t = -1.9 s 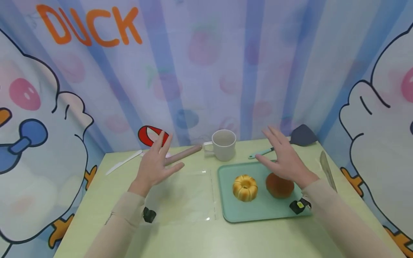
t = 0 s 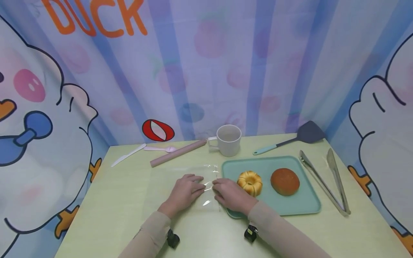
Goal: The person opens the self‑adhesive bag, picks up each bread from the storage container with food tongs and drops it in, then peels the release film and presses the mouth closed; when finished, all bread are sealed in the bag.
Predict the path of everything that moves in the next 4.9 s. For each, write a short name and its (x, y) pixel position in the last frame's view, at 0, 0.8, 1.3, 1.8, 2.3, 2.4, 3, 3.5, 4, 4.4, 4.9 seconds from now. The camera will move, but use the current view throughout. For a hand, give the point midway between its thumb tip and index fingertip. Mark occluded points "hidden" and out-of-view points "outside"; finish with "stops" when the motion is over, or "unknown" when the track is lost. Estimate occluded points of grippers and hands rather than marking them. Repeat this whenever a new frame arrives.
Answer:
metal food tongs: (328, 183) (328, 183) (328, 183) (328, 183) (328, 183) (328, 183) (328, 183) (328, 183) (328, 179) (331, 177) (323, 169)
left hand: (205, 184) (199, 182) (193, 177) (189, 173) stops
right hand: (213, 189) (213, 188) (212, 188) (213, 188) (220, 177) (225, 173) (285, 161) (320, 171) (326, 182) (329, 179) (323, 172)

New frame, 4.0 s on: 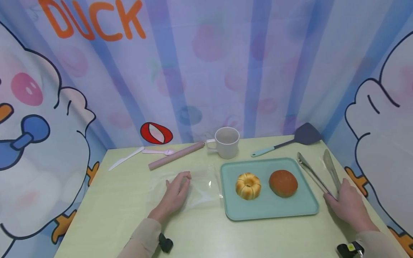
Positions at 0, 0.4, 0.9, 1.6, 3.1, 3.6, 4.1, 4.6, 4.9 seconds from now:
metal food tongs: (325, 180) (328, 178) (321, 170) (311, 185) (310, 190) (309, 189) (303, 179) (277, 175) (258, 175)
round brown bun: (283, 183) (283, 183) (283, 183) (283, 183) (283, 183) (284, 182) (276, 168) (250, 168) (233, 170)
right hand: (324, 183) (326, 180) (321, 173) (310, 183) (306, 189) (307, 188) (302, 177) (277, 174) (262, 173)

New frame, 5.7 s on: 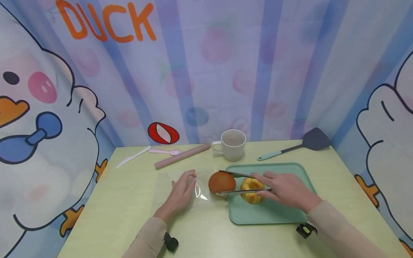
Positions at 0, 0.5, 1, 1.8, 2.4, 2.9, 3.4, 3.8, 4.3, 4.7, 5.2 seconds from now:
metal food tongs: (245, 183) (238, 185) (229, 184) (222, 185) (217, 184) (216, 185) (213, 185) (214, 186) (220, 183) (229, 183) (251, 180)
round brown bun: (222, 184) (216, 186) (208, 186) (204, 187) (201, 186) (201, 187) (200, 187) (198, 187) stops
right hand: (249, 181) (243, 181) (233, 180) (228, 181) (221, 181) (220, 181) (216, 182) (217, 183) (223, 180) (233, 180) (255, 178)

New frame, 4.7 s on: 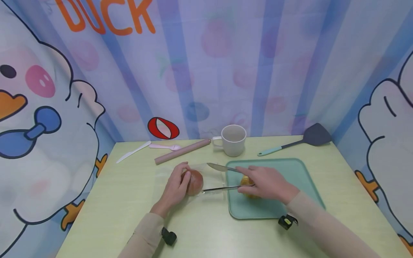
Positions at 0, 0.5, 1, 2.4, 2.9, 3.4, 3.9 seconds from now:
metal food tongs: (230, 179) (252, 176) (273, 180) (277, 188) (258, 177) (248, 181) (246, 183)
yellow fluted ring bread: (250, 186) (250, 186) (250, 186) (252, 183) (231, 174) (223, 181) (222, 185)
right hand: (233, 175) (255, 174) (275, 178) (277, 185) (260, 175) (251, 179) (248, 180)

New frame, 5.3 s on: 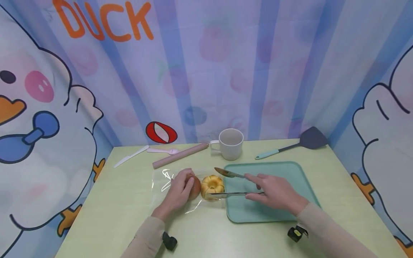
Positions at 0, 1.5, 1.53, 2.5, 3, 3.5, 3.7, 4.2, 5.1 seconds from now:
metal food tongs: (238, 185) (303, 172) (306, 172) (331, 184) (330, 185) (331, 185) (335, 194) stops
left hand: (195, 174) (194, 174) (194, 174) (194, 174) (195, 174) (195, 174) (196, 172) (195, 167) (216, 165)
right hand: (241, 182) (306, 174) (308, 175) (330, 185) (328, 188) (327, 185) (309, 178) (257, 186) (216, 203)

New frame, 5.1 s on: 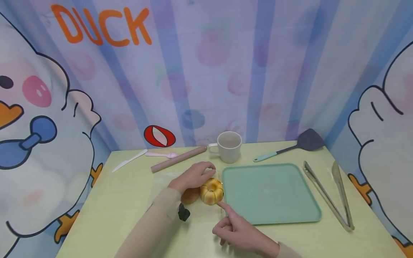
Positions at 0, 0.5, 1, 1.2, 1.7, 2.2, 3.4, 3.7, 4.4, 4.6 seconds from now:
clear self-adhesive plastic bag: (188, 196) (189, 196) (189, 196) (189, 195) (189, 194) (196, 188) (201, 181) (201, 177) (199, 175) (200, 172)
round brown bun: (190, 193) (190, 193) (190, 193) (190, 193) (187, 193) (196, 189) (201, 179) (201, 180) stops
yellow fluted ring bread: (212, 191) (212, 191) (212, 191) (212, 191) (210, 186) (213, 173) (203, 158) (198, 161) stops
left hand: (215, 167) (215, 169) (214, 168) (213, 168) (205, 163) (200, 157) (183, 154) (178, 151) (170, 150) (169, 150)
right hand: (215, 206) (212, 205) (214, 201) (214, 199) (214, 192) (219, 181) (223, 156) (219, 150) (213, 143) (213, 143)

